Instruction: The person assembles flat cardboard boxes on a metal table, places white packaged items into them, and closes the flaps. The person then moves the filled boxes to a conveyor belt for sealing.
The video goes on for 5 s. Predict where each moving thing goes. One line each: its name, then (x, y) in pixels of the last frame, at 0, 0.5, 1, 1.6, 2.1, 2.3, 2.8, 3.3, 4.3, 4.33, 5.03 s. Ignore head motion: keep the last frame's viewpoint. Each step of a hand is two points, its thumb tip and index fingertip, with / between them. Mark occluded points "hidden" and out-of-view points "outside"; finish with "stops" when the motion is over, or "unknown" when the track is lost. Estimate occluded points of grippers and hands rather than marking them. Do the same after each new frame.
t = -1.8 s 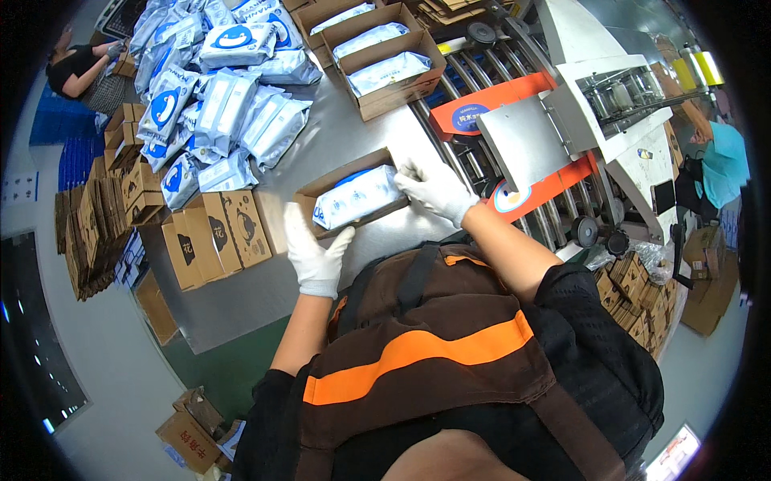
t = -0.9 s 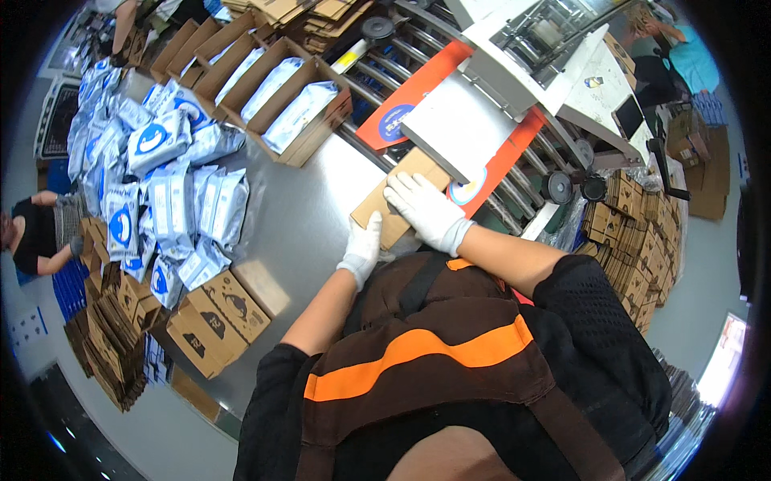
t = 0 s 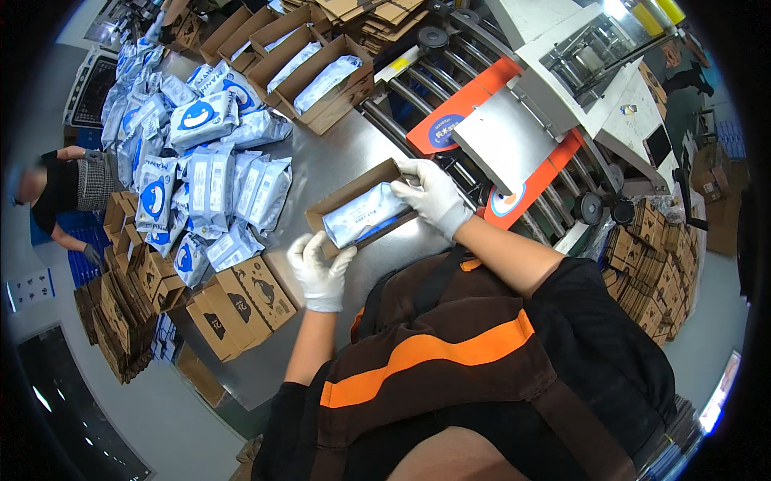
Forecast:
brown cardboard box with wipes pack: (365, 210) (356, 209) (444, 192) hidden hidden hidden hidden hidden hidden hidden hidden
brown cardboard box with wipes pack: (328, 84) (328, 84) (328, 84) (328, 84) (329, 145) (346, 214) (357, 246) (365, 249) hidden hidden hidden
brown cardboard box with wipes pack: (292, 64) (292, 64) (292, 64) (277, 72) (299, 140) (322, 200) (321, 220) (321, 220) (364, 217) (364, 212) (358, 192)
brown cardboard box with wipes pack: (277, 37) (277, 37) (277, 37) (274, 35) (290, 82) (321, 133) (301, 167) stops
left hand: (357, 245)/(333, 231) (348, 211)/(314, 207) (431, 200)/(426, 199) (328, 199)/(324, 196) (254, 124)/(286, 117) (266, 188)/(293, 182) (374, 298)/(330, 275) (363, 256)/(349, 259) (350, 256)/(323, 235) (350, 248)/(326, 227) (361, 202)/(316, 181)
right hand: (396, 183)/(395, 168) (357, 224)/(340, 182) (425, 182)/(416, 162) (296, 76)/(265, 39) (311, 142)/(297, 113) (331, 212)/(319, 180) (384, 219)/(407, 216) (390, 263)/(369, 218) (389, 216)/(399, 207) (385, 221)/(397, 209) (357, 205)/(358, 165)

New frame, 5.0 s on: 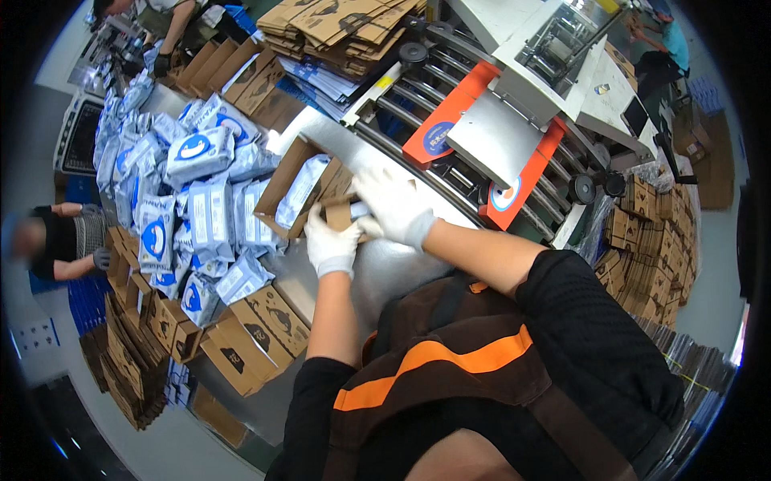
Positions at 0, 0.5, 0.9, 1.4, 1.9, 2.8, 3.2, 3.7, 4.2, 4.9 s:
brown cardboard box with wipes pack: (361, 210) (452, 185) hidden hidden hidden hidden hidden hidden hidden hidden
brown cardboard box with wipes pack: (301, 189) (301, 189) (359, 223) (349, 228) (442, 193) hidden hidden hidden hidden hidden
brown cardboard box with wipes pack: (272, 322) (272, 322) (272, 322) (272, 322) (272, 322) (321, 307) (320, 314) (450, 197) (468, 172) hidden
brown cardboard box with wipes pack: (241, 351) (241, 351) (241, 351) (241, 351) (241, 351) (241, 351) (241, 351) (241, 351) (253, 351) (324, 335)
left hand: (366, 220)/(318, 206) (423, 213)/(395, 181) (356, 249)/(331, 233) (344, 234)/(315, 235) (427, 204)/(412, 205) (341, 335)/(325, 328) (316, 319)/(302, 325) (435, 212)/(424, 216) (263, 346)/(255, 346) (321, 340)/(316, 341)
right hand: (363, 222)/(358, 183) (445, 201)/(440, 186) (374, 198)/(384, 196) (330, 223)/(324, 195) (451, 194)/(443, 178) (352, 307)/(356, 298) (338, 334)/(307, 312) (465, 209)/(448, 175) (398, 275)/(384, 270) (318, 332)/(327, 329)

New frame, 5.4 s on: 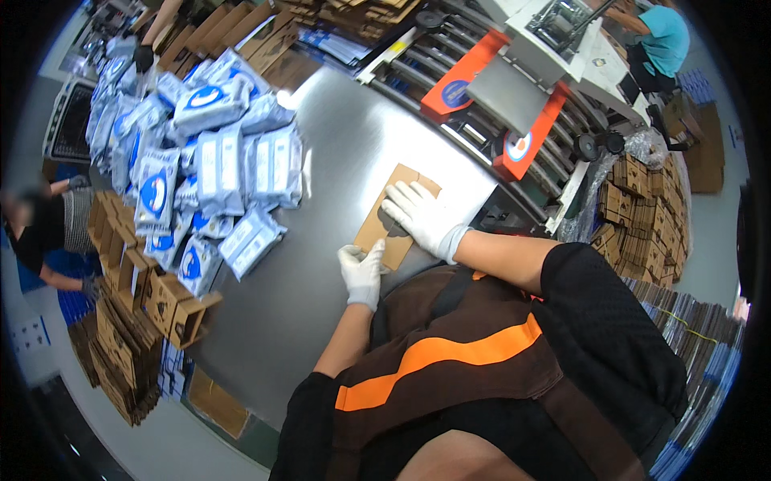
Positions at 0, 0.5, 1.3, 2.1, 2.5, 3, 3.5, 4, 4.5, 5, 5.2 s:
brown cardboard box with wipes pack: (396, 216) (466, 150) hidden hidden hidden hidden hidden hidden hidden hidden hidden
brown cardboard box with wipes pack: (267, 38) (267, 38) (264, 54) (373, 195) (363, 196) (409, 181) (405, 189) (467, 149) (490, 124) hidden hidden
brown cardboard box with wipes pack: hidden (247, 18) (234, 34) (333, 241) (322, 248) (322, 248) (322, 248) (322, 248) (345, 241) (363, 223) (363, 229)
left hand: (383, 241)/(361, 246) (462, 165)/(447, 170) (304, 174)/(280, 165) (312, 240)/(297, 227) (402, 218)/(369, 201) (429, 223)/(425, 199) (398, 201)/(393, 197) (449, 170)/(431, 183) (372, 241)/(355, 237) (375, 246)/(368, 241) (355, 231)/(312, 238)
right hand: (406, 221)/(388, 200) (485, 157)/(467, 134) (246, 47)/(252, 38) (355, 240)/(357, 237) (398, 182)/(399, 184) (443, 137)/(445, 147) (402, 191)/(394, 187) (471, 176)/(449, 145) (445, 177)/(429, 143) (394, 231)/(398, 227) (348, 207)/(334, 190)

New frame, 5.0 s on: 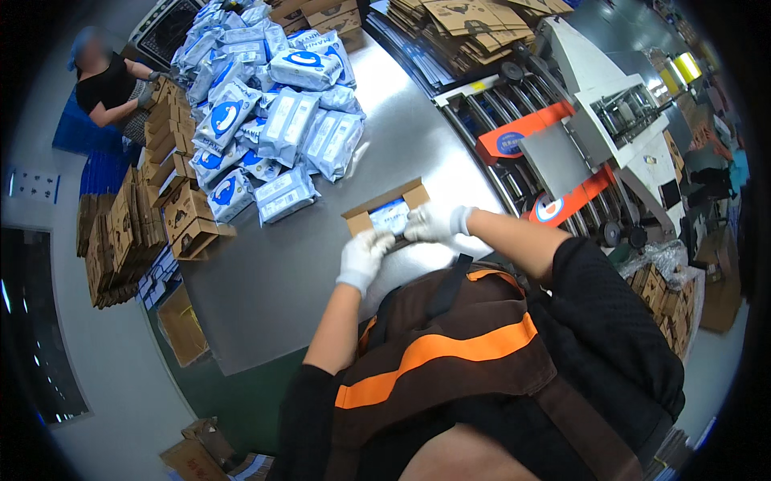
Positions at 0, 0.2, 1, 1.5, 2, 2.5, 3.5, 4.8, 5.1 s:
brown cardboard box with wipes pack: (388, 216) (385, 220) (515, 174) hidden hidden hidden hidden hidden hidden
brown cardboard box with wipes pack: hidden hidden (187, 248) (187, 248) (195, 283) (201, 324) (280, 251) (286, 253) (286, 253)
brown cardboard box with wipes pack: hidden hidden (176, 218) (176, 218) (187, 251) (197, 291) (331, 243) (332, 234) (332, 234)
brown cardboard box with wipes pack: hidden hidden (169, 196) (169, 196) (183, 222) (194, 263) (371, 233) (361, 227) (361, 227)
brown cardboard box with wipes pack: hidden hidden (164, 175) (164, 175) (174, 202) (183, 232) (413, 201) (443, 154) (437, 160)
left hand: (389, 242)/(385, 236) (378, 224)/(339, 214) (467, 223)/(466, 215) (242, 349)/(257, 343) (187, 255)/(204, 257) (200, 300)/(215, 302) (323, 256)/(319, 255) (418, 154)/(402, 157) (428, 164)/(418, 167)
right hand: (411, 236)/(416, 236) (380, 196)/(375, 178) (466, 226)/(450, 215) (281, 278)/(270, 268) (176, 209)/(171, 192) (193, 253)/(200, 250) (393, 239)/(401, 232) (465, 131)/(466, 132) (422, 131)/(425, 132)

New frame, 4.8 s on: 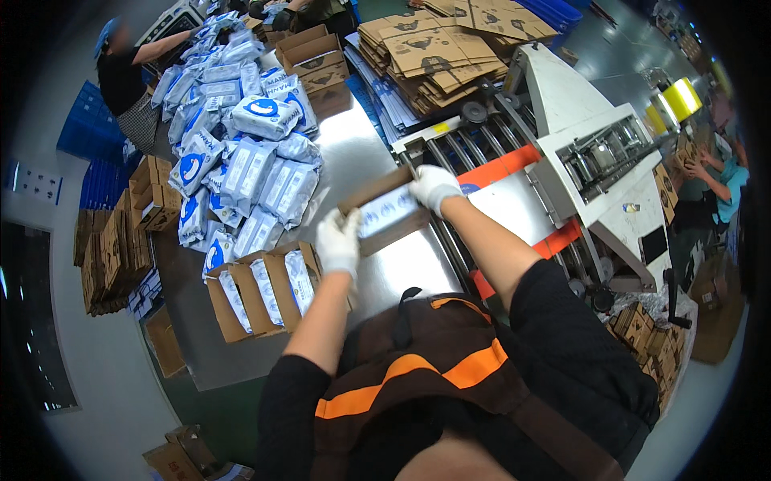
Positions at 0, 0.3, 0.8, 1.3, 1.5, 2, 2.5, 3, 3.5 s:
brown cardboard box with wipes pack: (266, 292) (266, 292) (266, 292) (266, 292) (266, 292) (266, 292) (266, 292) (266, 292) (348, 272)
brown cardboard box with wipes pack: (300, 283) (300, 283) (300, 283) (300, 283) (318, 283) (389, 249) (398, 263) (456, 236) hidden
brown cardboard box with wipes pack: (385, 210) (378, 217) (391, 259) (465, 231) (464, 232) hidden hidden hidden hidden
left hand: (357, 213)/(345, 213) (371, 220)/(363, 222) (381, 268)/(376, 269) (369, 247)/(338, 217) (345, 288)/(335, 276) (409, 270)/(402, 259) (391, 274)/(361, 268) (373, 249)/(346, 218) (351, 295)/(329, 279)
right hand: (410, 186)/(415, 184) (361, 189)/(369, 187) (373, 232)/(388, 237) (431, 238)/(428, 234) (420, 240)/(419, 240) (411, 246)/(420, 239) (395, 286)/(387, 247) (436, 260)/(432, 252) (382, 253)/(397, 253)

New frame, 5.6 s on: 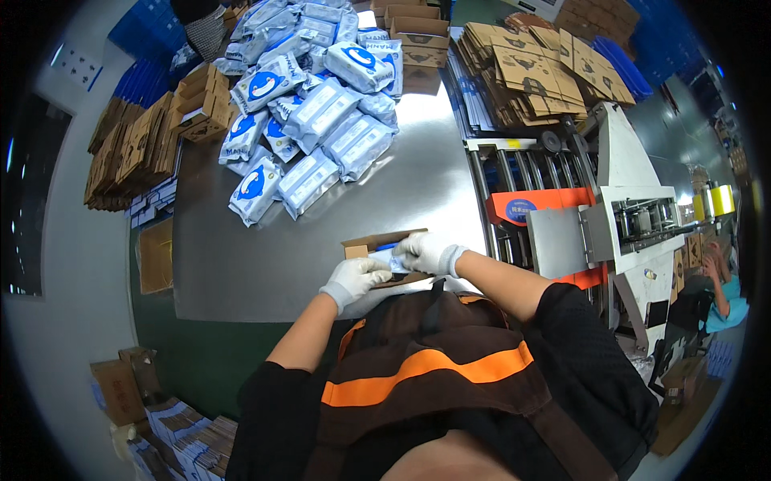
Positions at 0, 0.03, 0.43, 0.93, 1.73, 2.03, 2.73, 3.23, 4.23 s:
brown cardboard box with wipes pack: (387, 259) (388, 259) (381, 261) (461, 258) hidden hidden hidden hidden hidden
brown cardboard box with wipes pack: (419, 44) (419, 44) (419, 44) (419, 44) (469, 77) (457, 92) (441, 107) stops
white and blue whale-print wipes pack: (359, 65) (359, 65) (359, 65) (359, 65) (359, 65) (359, 65) (359, 65) (359, 65) (299, 50)
white and blue whale-print wipes pack: (385, 63) (385, 63) (385, 63) (385, 63) (385, 63) (402, 62) (390, 61) (284, 86) hidden
left hand: (387, 277)/(387, 271) (385, 278)/(386, 274) (371, 261)/(321, 241) (433, 260)/(426, 255) (377, 174)/(361, 153) (416, 69)/(420, 57) (419, 66)/(413, 67) (237, 80)/(236, 81) (280, 41)/(276, 46)
right hand: (408, 259)/(399, 252) (410, 263)/(396, 255) (396, 277)/(382, 243) (476, 277)/(470, 249) (477, 106)/(485, 79) (428, 98)/(430, 96) (419, 126)/(421, 124) stops

